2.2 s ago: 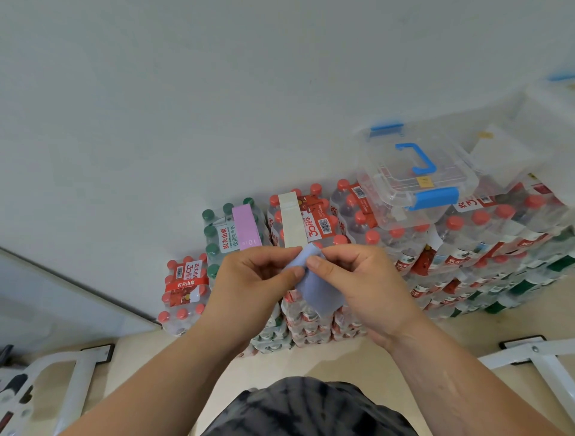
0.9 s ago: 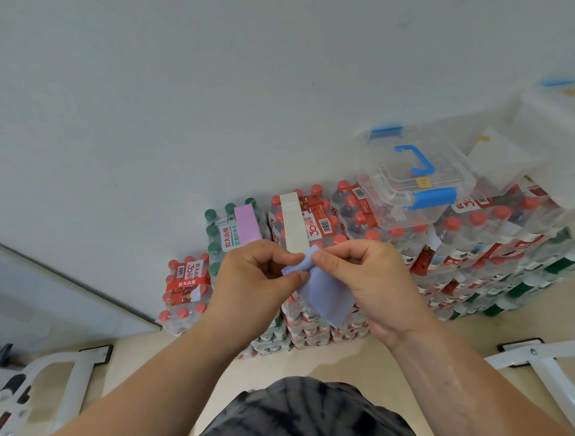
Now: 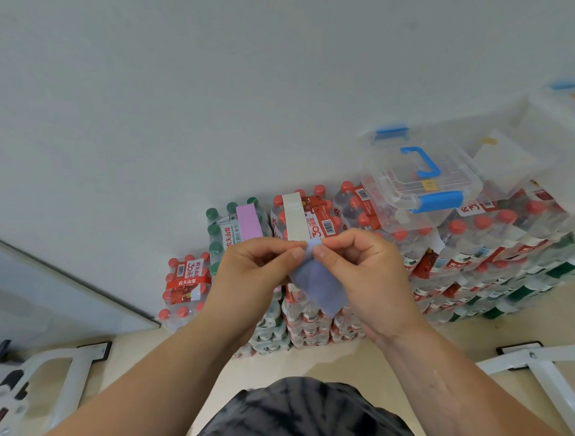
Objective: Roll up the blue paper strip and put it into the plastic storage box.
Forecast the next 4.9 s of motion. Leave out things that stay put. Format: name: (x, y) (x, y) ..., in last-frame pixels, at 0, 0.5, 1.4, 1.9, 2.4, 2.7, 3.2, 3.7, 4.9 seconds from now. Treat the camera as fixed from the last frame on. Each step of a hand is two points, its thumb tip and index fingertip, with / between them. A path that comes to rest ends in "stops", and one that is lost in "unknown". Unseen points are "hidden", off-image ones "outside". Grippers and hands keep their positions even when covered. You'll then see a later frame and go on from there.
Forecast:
light blue paper strip: (317, 278) (316, 278) (331, 288) (334, 286) (335, 272) (326, 265) (325, 248) stops
left hand: (301, 254)/(308, 247) (301, 252)/(304, 240) (307, 263)/(321, 245) (315, 258)/(335, 236) (314, 251)/(322, 244) (313, 246)/(321, 234) (311, 232)/(317, 214) (313, 248)/(318, 227) (317, 239)/(319, 224)
right hand: (317, 248)/(317, 248) (318, 247)/(322, 240) (317, 254)/(323, 239) (319, 244)/(330, 223) (332, 240)/(336, 235) (330, 233)/(336, 240) (333, 228)/(339, 228) (336, 231)/(341, 228) (339, 227)/(340, 228)

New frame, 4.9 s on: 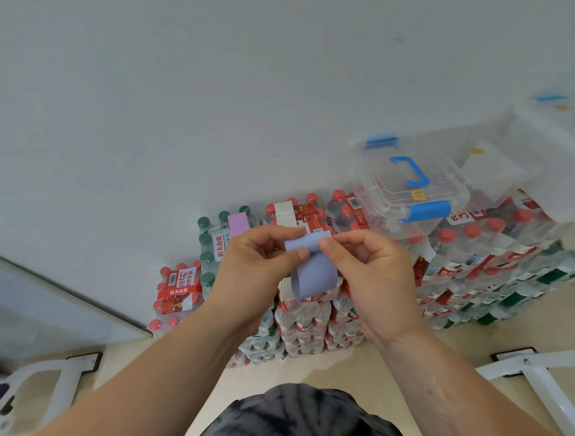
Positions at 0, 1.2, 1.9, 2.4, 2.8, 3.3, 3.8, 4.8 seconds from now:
light blue paper strip: (312, 263) (319, 250) (298, 209) (301, 195) (335, 196) (472, 195) outside outside
left hand: (303, 251)/(306, 237) (312, 250)/(315, 238) (293, 213)/(299, 206) (304, 202)/(317, 189) (334, 206)/(355, 192) (468, 212)/(475, 198) outside outside
right hand: (325, 240)/(326, 240) (329, 253)/(338, 252) (308, 218)/(317, 215) (312, 198)/(306, 182) (340, 198)/(338, 192) (485, 201)/(495, 188) outside outside

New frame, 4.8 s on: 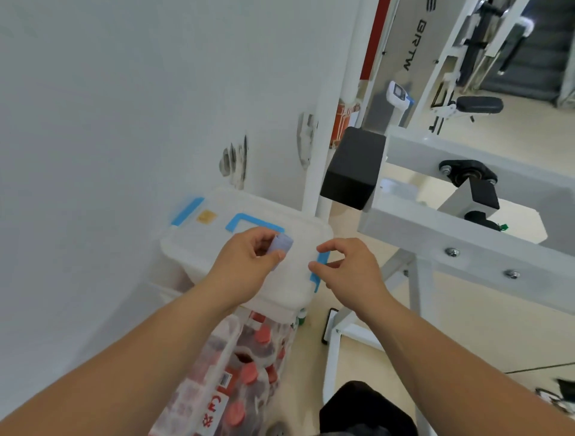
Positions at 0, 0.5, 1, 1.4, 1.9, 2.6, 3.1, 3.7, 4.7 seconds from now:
light blue paper strip: (279, 245) (281, 250) (266, 239) (240, 246) (232, 257) (227, 253) (221, 244) (225, 247) (232, 254)
white plastic lid with blue handle: (247, 242) (247, 242) (247, 242) (260, 247) (288, 258) (291, 273) (298, 274) (295, 275) (254, 259)
white plastic storage box with blue latches: (253, 283) (253, 283) (253, 283) (263, 283) (287, 289) (286, 294) (286, 288) (280, 287) (255, 287)
left hand: (284, 246)/(286, 241) (284, 253)/(287, 243) (269, 237)/(272, 234) (247, 239)/(246, 239) (241, 249)/(242, 252) (229, 255)/(234, 250) (226, 248)/(230, 235) (228, 249)/(231, 236) (232, 258)/(232, 243)
right hand: (310, 260)/(317, 249) (316, 265)/(317, 255) (299, 254)/(301, 231) (279, 285)/(282, 243) (289, 270)/(294, 230) (255, 240)/(251, 217) (243, 227)/(240, 214) (240, 227)/(232, 206) (271, 241)/(276, 234)

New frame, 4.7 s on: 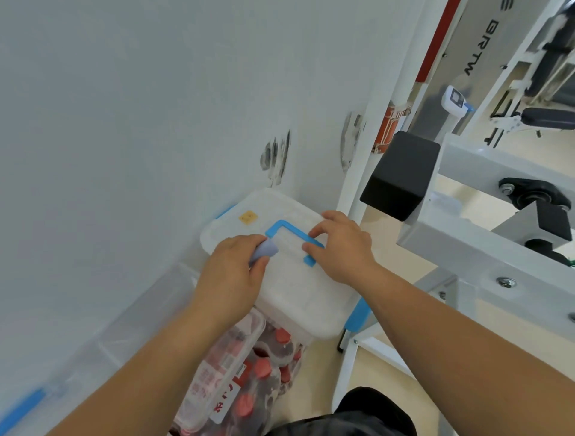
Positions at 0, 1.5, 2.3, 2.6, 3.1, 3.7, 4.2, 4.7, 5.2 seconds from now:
light blue paper strip: (264, 250) (260, 247) (162, 246) (118, 315) (55, 382) (195, 272) (295, 218) (285, 244) (240, 249)
white plastic lid with blue handle: (285, 258) (296, 235) (250, 292) (236, 319) (156, 379) (163, 383) stops
white plastic storage box with blue latches: (286, 288) (300, 263) (300, 263) (300, 263) (300, 263) (300, 263) (300, 263) (300, 263) (297, 255)
left hand: (263, 254)/(266, 239) (258, 254)/(256, 235) (167, 244)/(172, 239) (122, 315)/(128, 306) (63, 378)/(65, 370) (199, 275)/(207, 265) (303, 214)/(307, 213) (255, 260)/(228, 231) (253, 273)/(225, 232)
right hand: (303, 242)/(309, 235) (324, 220)/(328, 226) (269, 262)/(264, 264) (238, 296)/(240, 295) (142, 353)/(147, 346) (218, 269)/(212, 264) (297, 219)/(293, 219) (282, 237)/(289, 239) (243, 256)/(241, 245)

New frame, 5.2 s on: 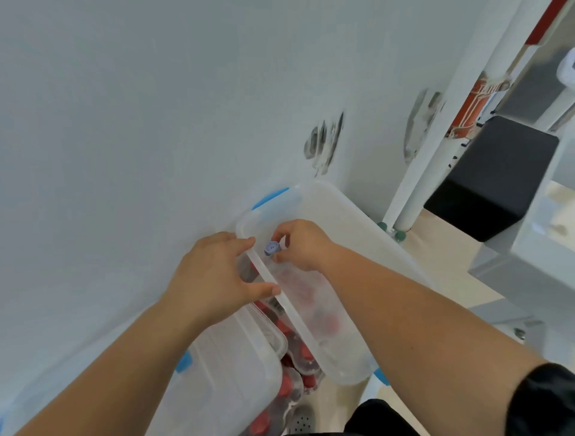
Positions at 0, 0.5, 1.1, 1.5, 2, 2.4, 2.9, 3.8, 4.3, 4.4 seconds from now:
light blue paper strip: (272, 248) (263, 250) (262, 251) (266, 252) (264, 253) (265, 251) (262, 250) stops
right hand: (274, 257)/(274, 244) (263, 261)/(271, 257) (268, 263)/(273, 251) (285, 257)/(277, 253) (266, 264)/(272, 253) (269, 258)/(268, 254) (263, 261)/(271, 252) (267, 263)/(271, 258) (285, 256)/(271, 250) (287, 257)/(270, 251)

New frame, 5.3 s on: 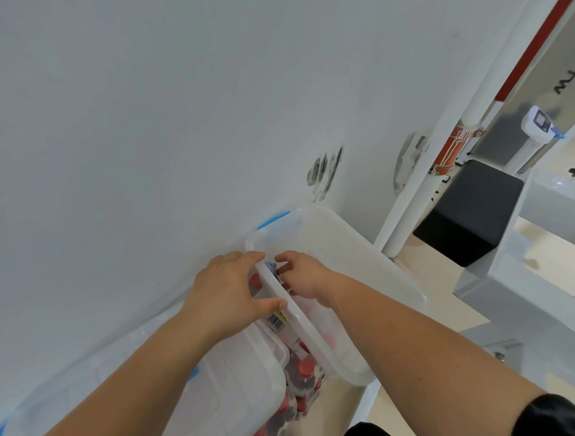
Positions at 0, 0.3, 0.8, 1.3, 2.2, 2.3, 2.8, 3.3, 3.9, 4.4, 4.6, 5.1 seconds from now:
light blue paper strip: (272, 269) (278, 281) (278, 281) hidden hidden hidden hidden hidden hidden hidden hidden hidden
white plastic lid with blue handle: (183, 385) (183, 385) (183, 385) (183, 397) (298, 288) (313, 277) (329, 272) (327, 276) (328, 274) (325, 274) (327, 275) (332, 273)
white plastic storage box with blue latches: (334, 288) (334, 287) (322, 323) (322, 323) (322, 323) (322, 323) (322, 323) (322, 323) (322, 323) (320, 322) (323, 322) (323, 316)
left hand: (287, 300)/(263, 246) (284, 297)/(261, 242) (232, 314)/(207, 263) (193, 392)/(163, 323) (253, 333)/(221, 266) (277, 325)/(248, 260) (291, 276)/(270, 243) (324, 307)/(303, 246) (326, 306)/(305, 242) (337, 309)/(303, 242) (324, 290)/(294, 234) (291, 270)/(266, 228)
right hand: (286, 277)/(276, 263) (275, 275)/(274, 270) (290, 254)/(288, 255) (222, 327)/(240, 311) (392, 265)/(399, 259) (411, 271)/(418, 265) (406, 299)/(430, 280) (406, 313)/(430, 299) (387, 325)/(442, 319) (395, 316)/(427, 285) (362, 316)/(410, 280) (284, 288)/(298, 248)

